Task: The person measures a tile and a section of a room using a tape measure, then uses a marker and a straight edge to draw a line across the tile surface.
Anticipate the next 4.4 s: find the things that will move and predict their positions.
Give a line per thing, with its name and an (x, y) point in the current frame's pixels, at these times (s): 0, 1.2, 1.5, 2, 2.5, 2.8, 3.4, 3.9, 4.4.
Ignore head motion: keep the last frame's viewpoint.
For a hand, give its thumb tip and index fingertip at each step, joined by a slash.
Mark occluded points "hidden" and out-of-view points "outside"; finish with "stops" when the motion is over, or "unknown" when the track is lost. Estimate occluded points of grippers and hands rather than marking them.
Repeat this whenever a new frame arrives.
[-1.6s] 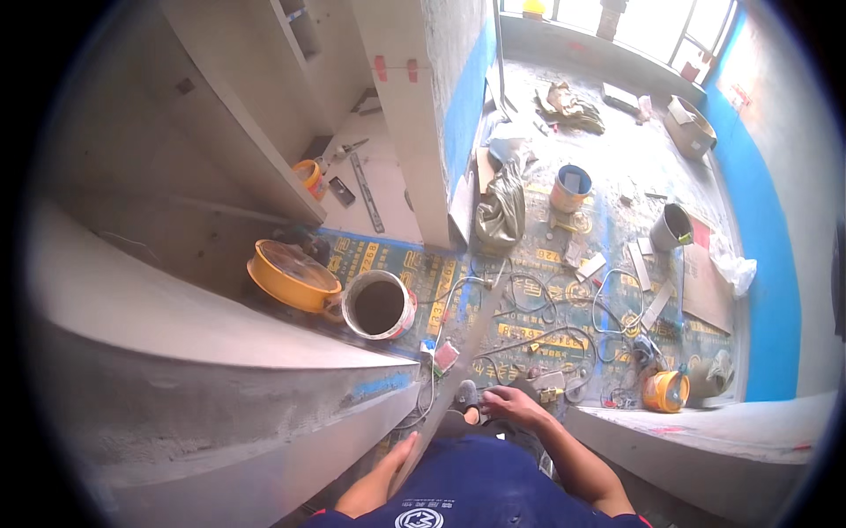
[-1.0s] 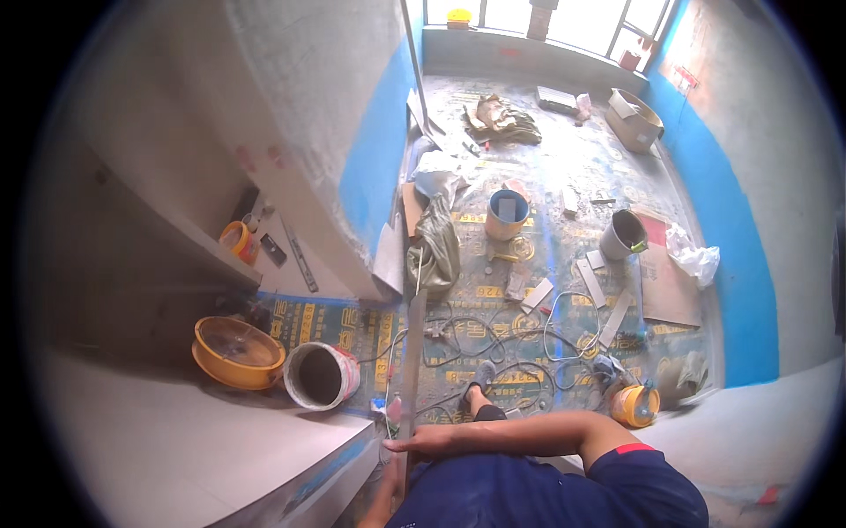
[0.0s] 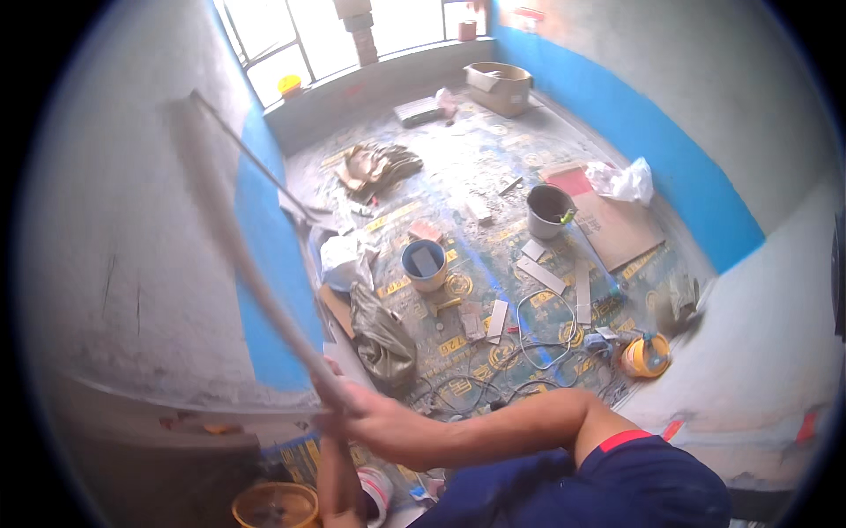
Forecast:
long beige ceramic tile: (271, 310) (343, 226) (325, 340) (295, 277) (232, 331) (228, 367) (231, 474) (171, 340) (178, 282)
long steel ruler: hidden outside outside outside outside outside (182, 473) (149, 426) (154, 404)
left hand: (328, 367)/(328, 357) outside outside outside outside outside (188, 453)/(192, 455) (159, 418)/(161, 419) (164, 396)/(166, 397)
right hand: (317, 422)/(316, 396) (509, 235)/(501, 241) (472, 313)/(484, 313) (461, 303)/(467, 310) (343, 372)/(364, 375) (328, 394)/(331, 385) (265, 463)/(271, 454) (196, 408)/(211, 415) (189, 340)/(201, 346)

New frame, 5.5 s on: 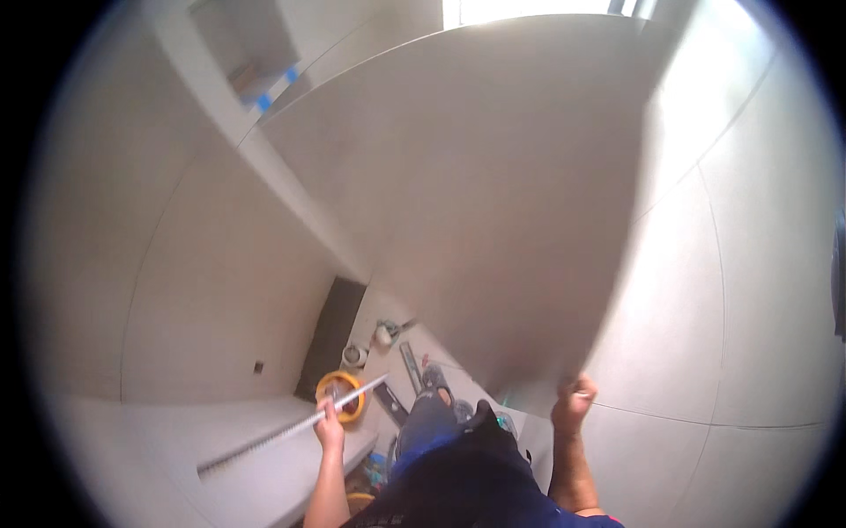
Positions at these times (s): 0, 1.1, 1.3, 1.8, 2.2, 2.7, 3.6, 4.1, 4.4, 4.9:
long beige ceramic tile: (482, 211) (425, 448) (437, 445) (431, 454) (417, 460) (386, 465) (346, 473) (331, 499) (334, 503) (335, 493)
long steel ruler: (304, 424) (329, 449) (330, 451) (328, 456) (324, 461) (322, 472) (316, 459) (288, 456) (259, 428) (261, 399)
left hand: (327, 403)/(331, 401) (332, 433)/(339, 429) (332, 435)/(340, 431) (331, 438)/(338, 436) (326, 446)/(336, 447) (328, 454)/(340, 455) (339, 445)/(346, 449) (310, 442)/(315, 445) (286, 413)/(291, 413) (282, 390)/(288, 393)
right hand: (565, 375)/(561, 389) (444, 444)/(448, 429) (448, 450)/(455, 432) (451, 453)/(453, 434) (457, 446)/(459, 429) (451, 429)/(455, 414) (413, 424)/(413, 410) (412, 421)/(407, 409) (410, 421)/(409, 411) (414, 427)/(416, 415)

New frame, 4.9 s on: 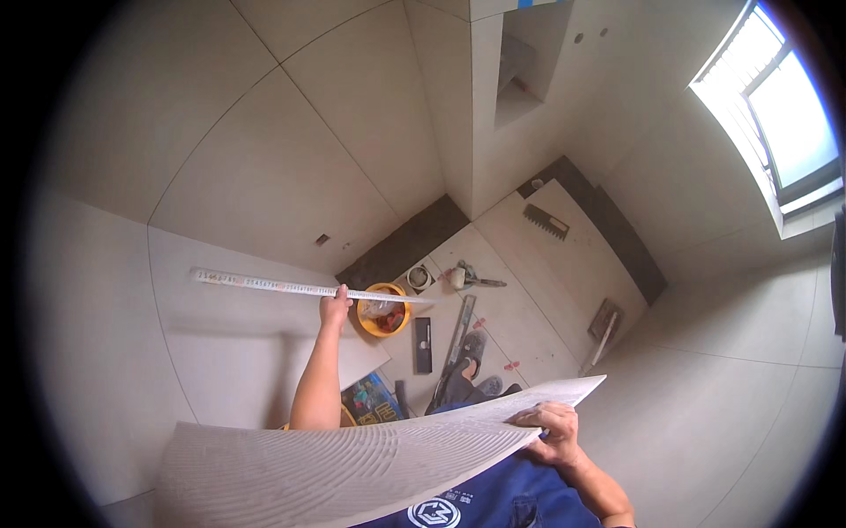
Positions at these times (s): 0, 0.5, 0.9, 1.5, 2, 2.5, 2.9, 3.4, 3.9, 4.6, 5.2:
long beige ceramic tile: (383, 462) (378, 454) (377, 450) (373, 437) (377, 428) (376, 402) (386, 386) (410, 396) (391, 477) outside (411, 506)
long steel ruler: (321, 290) (324, 272) (333, 267) (340, 262) (333, 229) (335, 191) (335, 215) stops
left hand: (344, 285)/(346, 290) (348, 269)/(347, 273) (355, 262)/(355, 266) (359, 258)/(358, 264) (333, 222)/(332, 228) (323, 187)/(319, 188) (343, 212)/(335, 210) (420, 336)/(433, 340) (432, 391)/(439, 413) (363, 481)/(385, 486) (387, 483)/(397, 487)
right hand: (516, 437)/(520, 425) (522, 437)/(523, 421) (525, 437)/(525, 419) (521, 435)/(524, 420) (524, 432)/(527, 417) (533, 422)/(534, 414) (527, 419)/(532, 407) (514, 420)/(524, 403) (515, 462)/(523, 437) outside (450, 472)/(423, 473)

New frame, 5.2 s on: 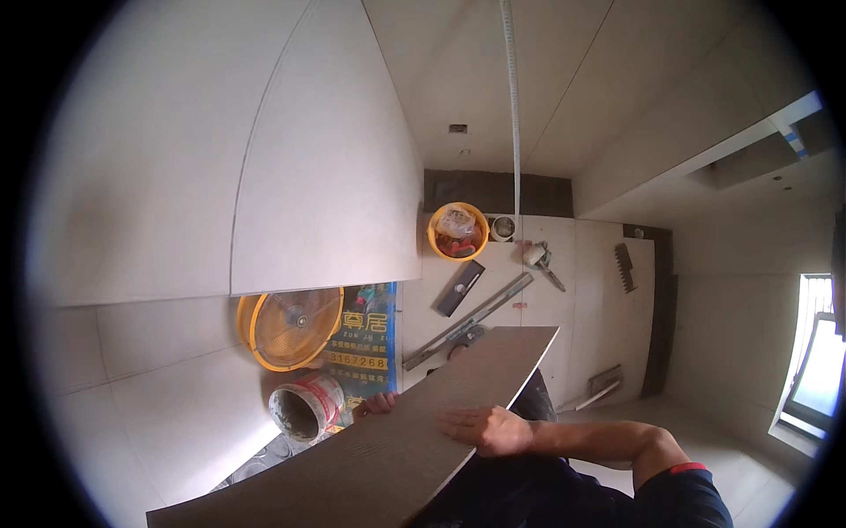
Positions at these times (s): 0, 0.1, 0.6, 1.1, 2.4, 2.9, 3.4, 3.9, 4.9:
long beige ceramic tile: (390, 449) (390, 447) (421, 408) (459, 289) (494, 307) (504, 297) (492, 288) (488, 270) (495, 275)
left hand: (367, 404)/(375, 415) (370, 408)/(379, 420) (422, 405)/(449, 419) (465, 314)/(499, 295) (471, 293)/(488, 294) (484, 290)/(496, 287) (479, 291)/(496, 289) (474, 302)/(470, 301) (449, 269)/(454, 265)
right hand: (473, 440)/(447, 426) (473, 439)/(448, 427) (556, 433)/(559, 409) (583, 340)/(584, 345) (549, 277)/(551, 285) (551, 267)/(556, 273) (549, 266)/(555, 270) (568, 272)/(572, 265) (501, 227)/(508, 240)

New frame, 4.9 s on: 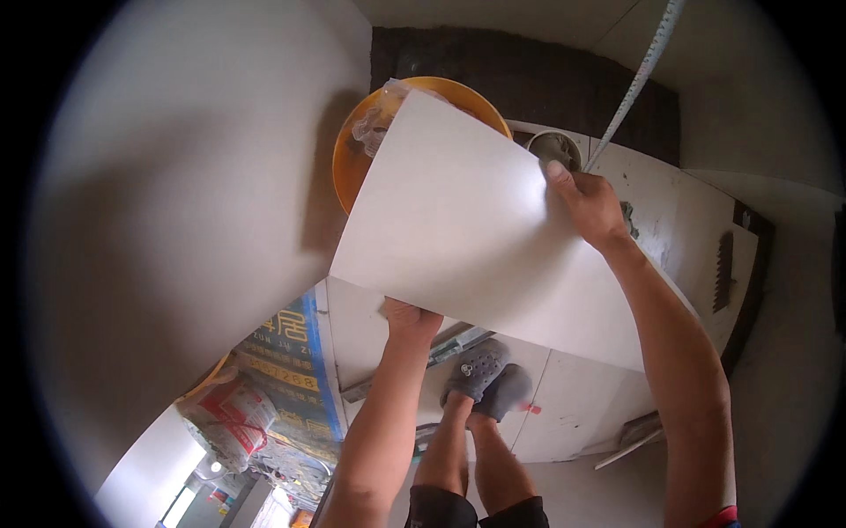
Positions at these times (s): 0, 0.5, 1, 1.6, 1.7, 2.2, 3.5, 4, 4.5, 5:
long beige ceramic tile: (516, 244) (528, 236) (556, 276) stops
long steel ruler: (648, 63) (648, 63) (689, 52) hidden hidden hidden (800, 443) (782, 396) (773, 297) (764, 290)
white marker pen: hidden hidden hidden (373, 453) (379, 455) (610, 475) (675, 526) (762, 397) (755, 298) (762, 279)
left hand: (400, 261)/(419, 246) (407, 260)/(413, 246) (398, 310)/(413, 315) (389, 459)/(382, 463) (398, 460)/(387, 463) (633, 469)/(607, 475) (672, 517)/(669, 514) (761, 399)/(765, 389) (745, 298)/(747, 292) (739, 279)/(738, 277)
right hand: (552, 164)/(563, 196) (567, 159)/(578, 191) (624, 77)/(641, 96) unknown

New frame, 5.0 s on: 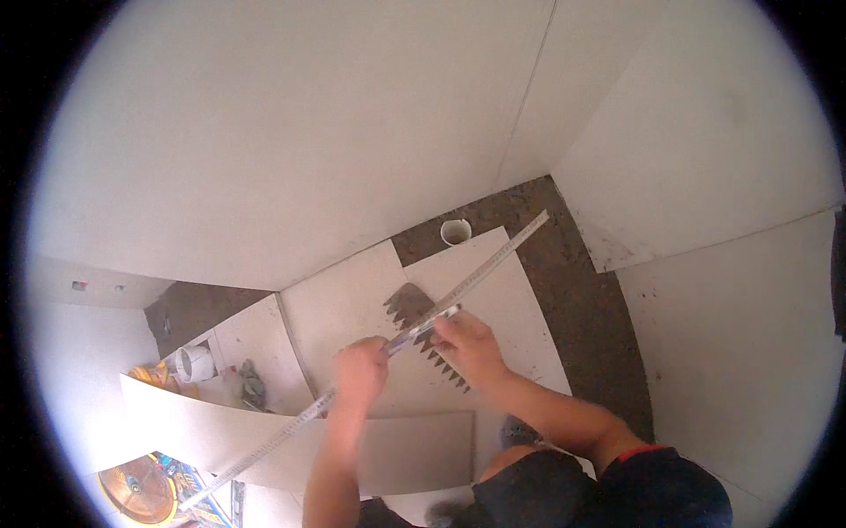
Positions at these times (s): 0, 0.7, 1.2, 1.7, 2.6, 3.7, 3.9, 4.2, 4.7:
long steel ruler: (377, 356) (398, 292) (406, 273) (405, 274) (406, 272) (431, 323) (446, 345) (448, 342) (456, 351)
white marker pen: (446, 314) (495, 254) (498, 230) (506, 301) (512, 361) (531, 315) (532, 312) (532, 307) (540, 302)
left hand: (381, 354)/(384, 352) (374, 304)/(372, 306) (397, 285)/(395, 283) (402, 280)/(400, 276) (404, 281)/(403, 277) (401, 335)/(396, 334) (417, 359)/(411, 357) (429, 350)/(422, 349) (451, 355)/(443, 356)
right hand: (446, 319)/(440, 327) (487, 266)/(491, 245) (491, 243)/(503, 234) (495, 303)/(500, 296) (498, 362)/(504, 358) (522, 314)/(532, 293) (523, 317)/(529, 301) (525, 311)/(533, 302) (533, 307)/(540, 297)

